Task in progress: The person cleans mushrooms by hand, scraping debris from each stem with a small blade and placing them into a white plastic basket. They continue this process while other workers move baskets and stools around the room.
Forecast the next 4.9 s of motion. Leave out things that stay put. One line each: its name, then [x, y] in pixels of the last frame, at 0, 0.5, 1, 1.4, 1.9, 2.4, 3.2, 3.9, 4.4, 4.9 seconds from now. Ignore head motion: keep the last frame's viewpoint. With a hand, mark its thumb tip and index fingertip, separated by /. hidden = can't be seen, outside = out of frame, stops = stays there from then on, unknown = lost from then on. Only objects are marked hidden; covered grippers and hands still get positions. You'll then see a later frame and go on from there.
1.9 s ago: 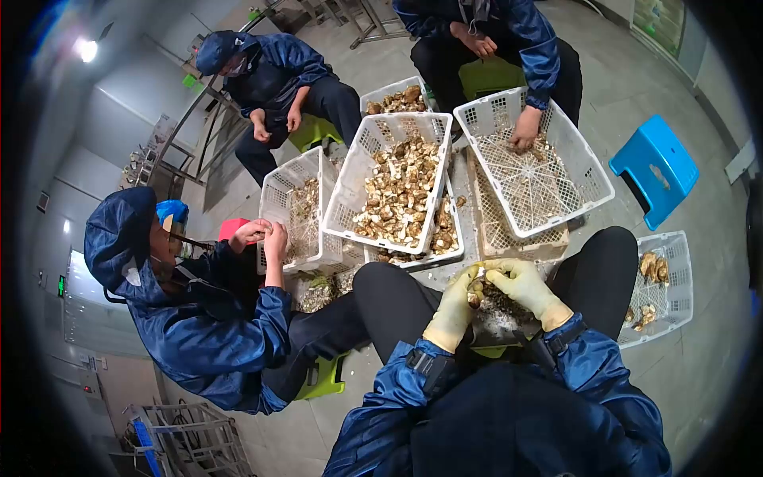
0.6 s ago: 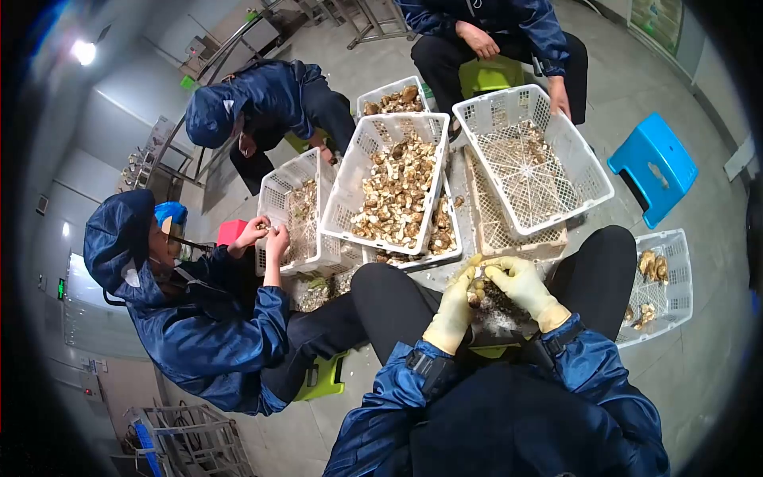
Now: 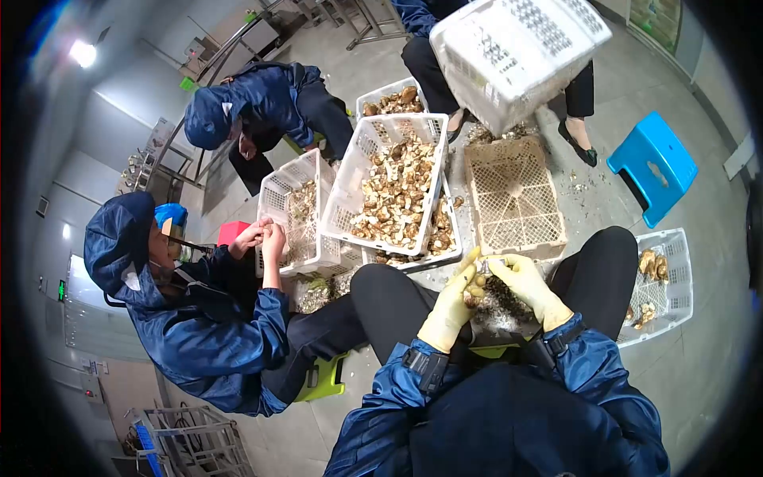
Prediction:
small brown-capped mushrooms: [476, 284] [476, 281] [477, 282] [476, 280] [477, 277] [472, 282] [471, 265] [472, 268] [470, 270] [466, 266]
left hand: [471, 264]/[479, 253] [470, 268]/[479, 255] [473, 267]/[480, 255] [473, 265]/[479, 254] [474, 267]/[478, 251] [464, 265]/[475, 258] [472, 272]/[475, 250] [462, 269]/[472, 250] [454, 268]/[468, 250] [454, 265]/[467, 246]
right hand: [491, 265]/[487, 266] [492, 266]/[490, 268] [492, 268]/[489, 268] [490, 266]/[486, 266] [494, 263]/[488, 267] [497, 261]/[497, 265] [499, 259]/[503, 268] [496, 267]/[491, 263] stops

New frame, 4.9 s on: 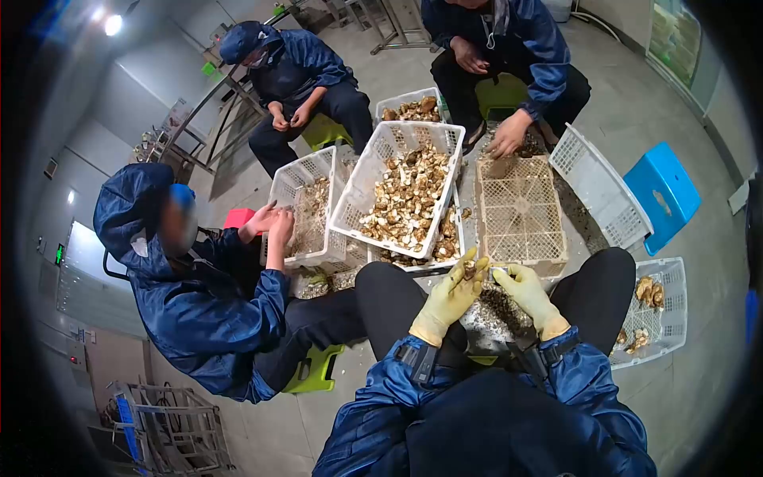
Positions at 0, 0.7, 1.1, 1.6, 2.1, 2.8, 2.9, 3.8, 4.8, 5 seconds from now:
small brown-capped mushrooms: [471, 270] [482, 286] [482, 281] [479, 276] [482, 279] [481, 273] [480, 273] [481, 276] stops
left hand: [459, 267]/[473, 250] [480, 286]/[489, 269] [485, 289]/[489, 266] [465, 269]/[482, 263] [477, 277]/[486, 268] [468, 276]/[477, 259] [469, 279]/[479, 261] [475, 280]/[478, 267] [482, 277]/[486, 265] [482, 277]/[486, 264]

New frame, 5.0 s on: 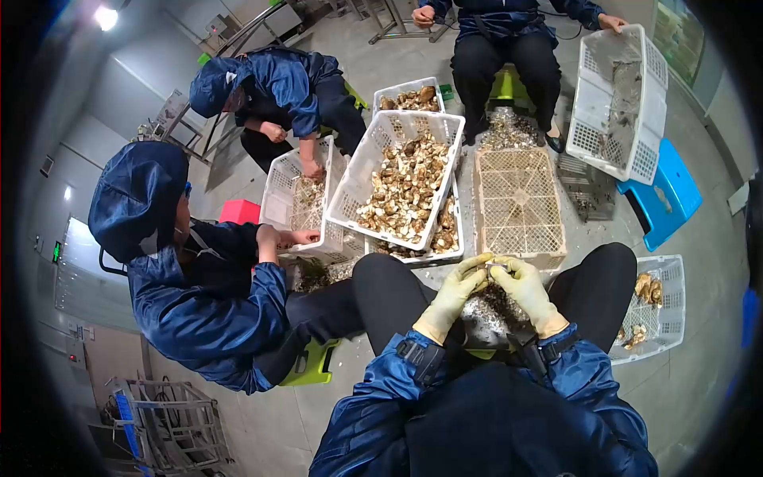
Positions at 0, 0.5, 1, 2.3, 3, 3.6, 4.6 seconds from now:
left hand: [483, 271]/[487, 258] [481, 272]/[489, 264] [479, 273]/[486, 263] [480, 270]/[486, 256] [475, 268]/[483, 257] [471, 266]/[482, 257] [466, 263]/[477, 253]

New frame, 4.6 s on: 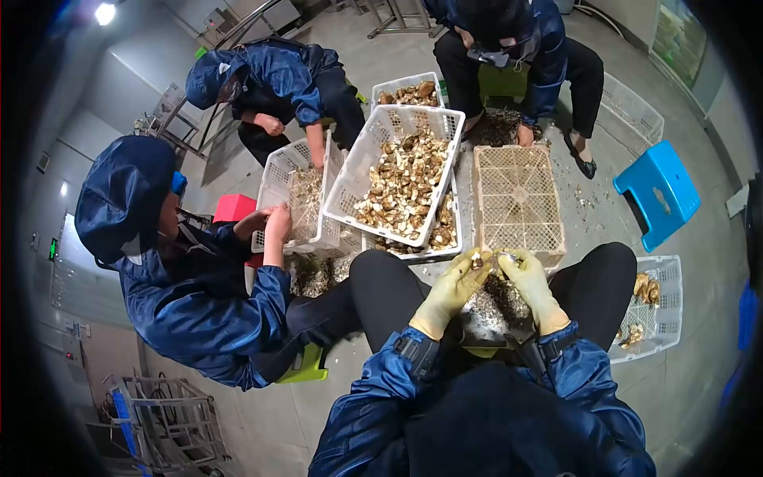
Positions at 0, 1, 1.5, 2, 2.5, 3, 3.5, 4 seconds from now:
small brown-capped mushrooms: [477, 262] [478, 268] [479, 273] [481, 276] [479, 283] [478, 284] [480, 286] [486, 285]
small metal blade: [501, 256] [491, 267] [487, 271] [491, 274] [493, 279] [492, 282] [491, 282] [499, 280]
left hand: [465, 261]/[477, 250] [473, 267]/[480, 253] [478, 274]/[487, 257] [483, 284]/[489, 257] [486, 293]/[493, 260] [484, 294]/[492, 261] [484, 297]/[493, 265] [488, 298]/[499, 265]
right hand: [502, 259]/[500, 257] [495, 266]/[492, 262] [493, 272]/[492, 273] [496, 277]/[492, 275] [498, 282]/[497, 282] [497, 288]/[497, 285] [497, 285]/[497, 284] [502, 276]/[501, 278]

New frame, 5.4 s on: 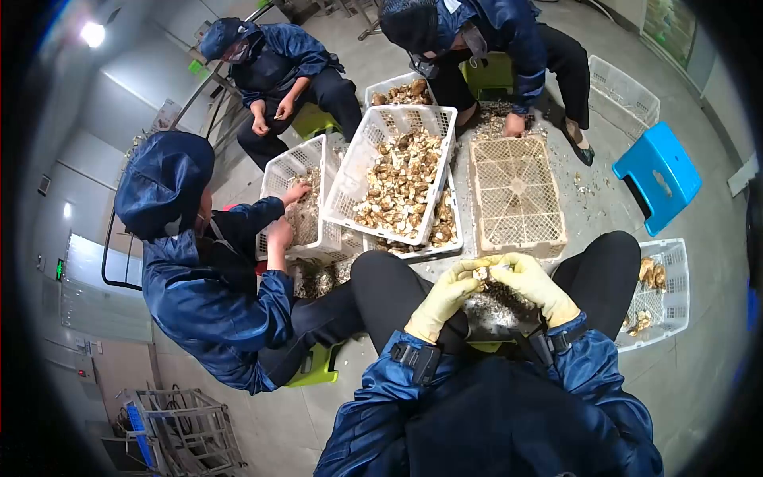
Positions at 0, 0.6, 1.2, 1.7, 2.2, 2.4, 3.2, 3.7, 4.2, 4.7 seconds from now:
left hand: [479, 280]/[486, 261] [476, 271]/[482, 250] [479, 271]/[486, 253] [476, 272]/[484, 257] [472, 268]/[482, 255] [478, 270]/[487, 256] [477, 265]/[483, 255] stops

